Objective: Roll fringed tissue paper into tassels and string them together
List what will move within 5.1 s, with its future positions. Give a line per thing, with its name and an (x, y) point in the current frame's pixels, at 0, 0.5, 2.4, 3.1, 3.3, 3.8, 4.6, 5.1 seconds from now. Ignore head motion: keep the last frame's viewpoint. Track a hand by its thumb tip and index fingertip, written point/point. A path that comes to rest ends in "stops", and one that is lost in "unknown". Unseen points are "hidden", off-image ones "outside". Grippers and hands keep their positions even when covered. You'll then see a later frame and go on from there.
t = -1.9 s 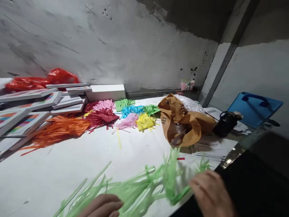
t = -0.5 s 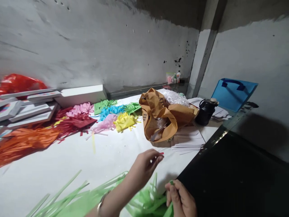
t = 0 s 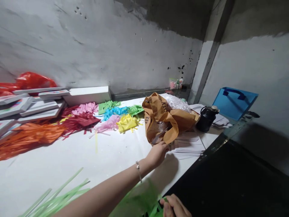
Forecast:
light green tissue tassel: hidden outside outside outside (29, 206) outside stops
light green fringed tissue paper: (68, 199) (68, 199) (68, 199) (68, 199) (68, 199) outside outside outside
left hand: (172, 150)/(171, 152) outside/(105, 209) outside outside outside outside outside outside

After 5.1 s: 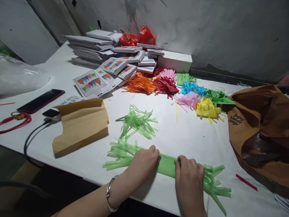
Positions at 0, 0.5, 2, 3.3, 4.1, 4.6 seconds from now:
light green fringed tissue paper: (167, 166) (166, 165) (157, 173) (156, 175) (161, 176) (165, 186)
left hand: (155, 155)/(154, 161) (160, 162)/(162, 156) (156, 170)/(155, 177) (155, 170)/(155, 175) (150, 170)/(154, 175) (160, 175)/(163, 181)
right hand: (180, 160)/(178, 160) (172, 176)/(165, 173) (166, 177)/(161, 177) (163, 174)/(159, 178) (173, 171)/(169, 176) (175, 183)/(168, 181)

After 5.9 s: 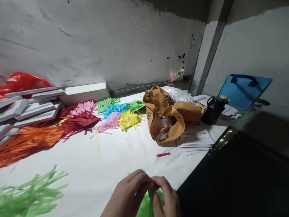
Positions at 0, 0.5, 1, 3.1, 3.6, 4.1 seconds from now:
left hand: (149, 181)/(149, 189) (167, 141)/(172, 143) (171, 138)/(171, 137) (164, 138)/(164, 136) (156, 126)/(154, 133) (113, 202)/(117, 197)

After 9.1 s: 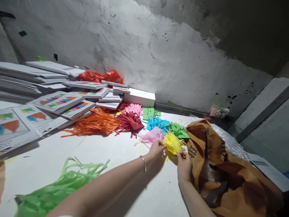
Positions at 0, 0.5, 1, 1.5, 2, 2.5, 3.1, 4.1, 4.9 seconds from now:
yellow fringed tissue sheet: (174, 145) (175, 143) (177, 154) (175, 174) outside outside (157, 204) outside outside
stack of yellow fringed tissue: (172, 143) (174, 141) (169, 137) (163, 121) (174, 140) stops
left hand: (168, 145)/(167, 144) (177, 150)/(175, 149) (164, 124)/(163, 125) (169, 108)/(168, 107) outside/(192, 188) outside/(142, 198) (97, 188)/(108, 187) outside outside
right hand: (179, 151)/(179, 151) (182, 144)/(183, 143) (198, 141)/(197, 141) unknown

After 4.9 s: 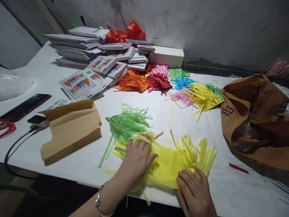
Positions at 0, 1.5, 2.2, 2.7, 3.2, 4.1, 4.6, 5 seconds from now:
yellow fringed tissue sheet: (166, 166) (170, 162) (172, 161) (168, 161) (178, 166) (171, 164) (167, 163) (167, 166)
left hand: (155, 153)/(152, 143) (158, 165)/(157, 173) (158, 149)/(156, 154) (163, 151)/(162, 148) (161, 162)/(161, 167) (159, 156)/(156, 161) (158, 156)/(157, 156) (164, 164)/(160, 169)
right hand: (180, 188)/(176, 181) (183, 173)/(180, 177) (182, 153)/(184, 159) (177, 165)/(171, 163) (203, 159)/(206, 150) (184, 166)/(182, 170) (176, 170)/(167, 166) (174, 171)/(168, 171)

